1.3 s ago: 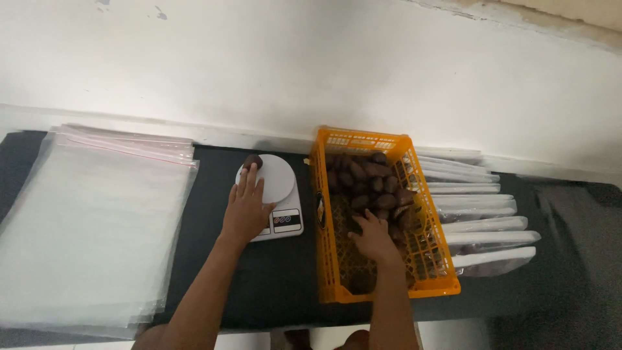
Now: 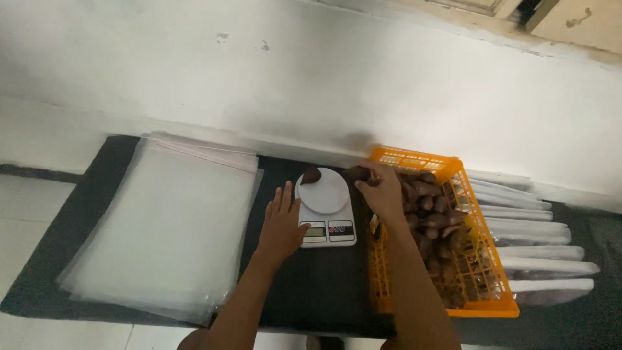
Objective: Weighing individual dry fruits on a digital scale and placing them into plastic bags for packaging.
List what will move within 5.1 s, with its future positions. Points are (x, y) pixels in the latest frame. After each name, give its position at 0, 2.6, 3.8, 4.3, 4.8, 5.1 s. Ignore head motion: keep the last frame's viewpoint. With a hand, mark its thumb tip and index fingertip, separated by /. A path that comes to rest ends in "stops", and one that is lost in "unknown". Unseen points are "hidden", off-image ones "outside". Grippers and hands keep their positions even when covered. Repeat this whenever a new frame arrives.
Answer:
brown teardrop-shaped fruit: (358, 173) (328, 175) stops
brown teardrop-shaped fruit: hidden hidden (438, 242) (351, 220) (326, 202) (313, 199)
left hand: (309, 227)/(298, 202) (313, 226)/(305, 202) (324, 232)/(316, 207) (335, 212)/(337, 202) (316, 207)/(315, 204) (305, 206)/(305, 203)
right hand: (357, 183)/(361, 163) (522, 281)/(525, 280) (428, 252)/(428, 236) (352, 235)/(347, 206) (350, 215)/(354, 199) (354, 215)/(357, 201)

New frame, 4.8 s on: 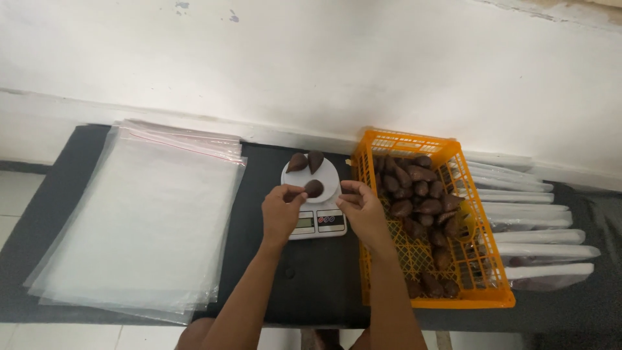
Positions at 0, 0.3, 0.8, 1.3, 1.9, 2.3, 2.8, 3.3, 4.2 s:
brown teardrop-shaped fruit: (314, 189) (301, 185) (296, 180) (296, 178) stops
brown teardrop-shaped fruit: hidden hidden hidden hidden hidden hidden (404, 225) (433, 207) (335, 177)
left hand: (304, 194)/(302, 191) (293, 193)/(292, 189) (295, 193)/(294, 189) (304, 199)/(302, 180) (308, 206)/(307, 183) (309, 207)/(306, 181) (304, 209)/(299, 184) (296, 212)/(291, 187) (289, 208)/(282, 186)
right hand: (338, 203)/(343, 185) (343, 204)/(346, 187) (355, 203)/(357, 188) (355, 203)/(356, 190) (357, 205)/(357, 191) (420, 198)/(423, 194) (401, 235)/(412, 223) (421, 201)/(436, 193) (332, 179)/(335, 172)

